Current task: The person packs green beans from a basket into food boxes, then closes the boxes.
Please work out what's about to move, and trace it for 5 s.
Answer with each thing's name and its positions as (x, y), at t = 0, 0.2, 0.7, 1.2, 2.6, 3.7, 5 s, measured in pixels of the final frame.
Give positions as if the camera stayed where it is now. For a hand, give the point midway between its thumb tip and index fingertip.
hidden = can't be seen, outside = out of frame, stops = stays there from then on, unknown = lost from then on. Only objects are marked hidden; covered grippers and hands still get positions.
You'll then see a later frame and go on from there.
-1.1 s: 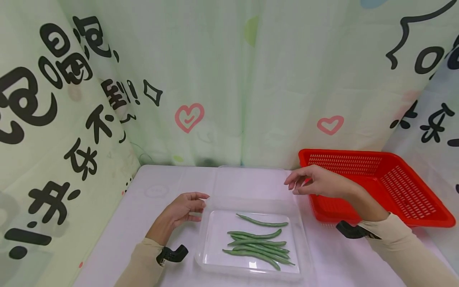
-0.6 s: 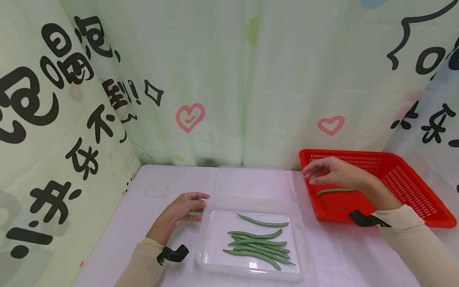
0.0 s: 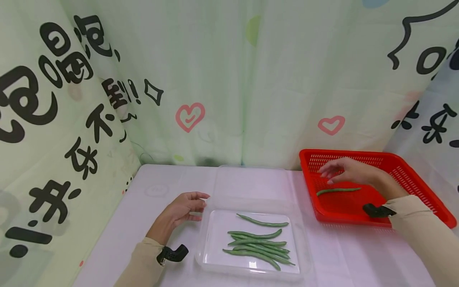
green bean: (338, 190) (338, 190) (338, 190) (336, 190) (342, 179) (315, 184) (274, 220)
right hand: (327, 177) (330, 178) (332, 183) (335, 188) (342, 180) (318, 183) (277, 218)

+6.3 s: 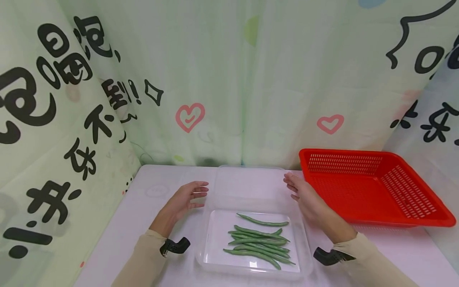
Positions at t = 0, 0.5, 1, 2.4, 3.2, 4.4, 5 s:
translucent plastic box lid: (252, 189) (252, 189) (253, 188) (252, 168) (255, 168) (255, 184) (251, 202)
left hand: (212, 183) (211, 172) (214, 173) (203, 160) (206, 162) (212, 170) (211, 179)
right hand: (291, 174) (301, 170) (297, 171) (306, 161) (302, 161) (301, 170) (300, 178)

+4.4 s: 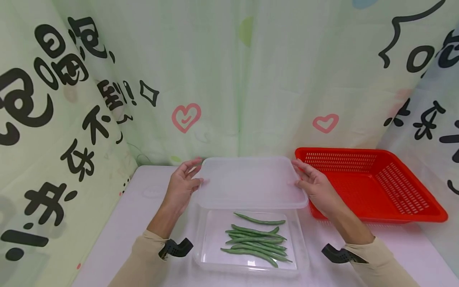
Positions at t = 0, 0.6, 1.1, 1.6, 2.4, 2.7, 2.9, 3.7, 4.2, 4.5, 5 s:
translucent plastic box lid: (251, 183) (248, 201) (248, 224) (249, 230) stops
left hand: (209, 170) (208, 179) (211, 191) (211, 197) stops
right hand: (297, 169) (296, 177) (293, 196) stops

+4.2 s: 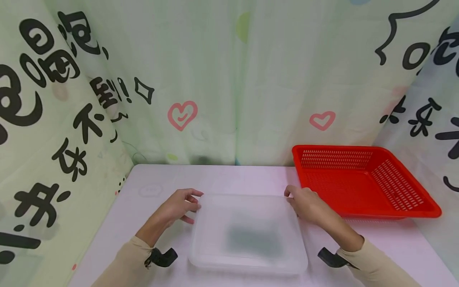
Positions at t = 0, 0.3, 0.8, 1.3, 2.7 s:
left hand: (210, 199) (210, 199) (208, 199) (210, 197) (245, 220)
right hand: (290, 200) (290, 198) (289, 197) (285, 197) (252, 227)

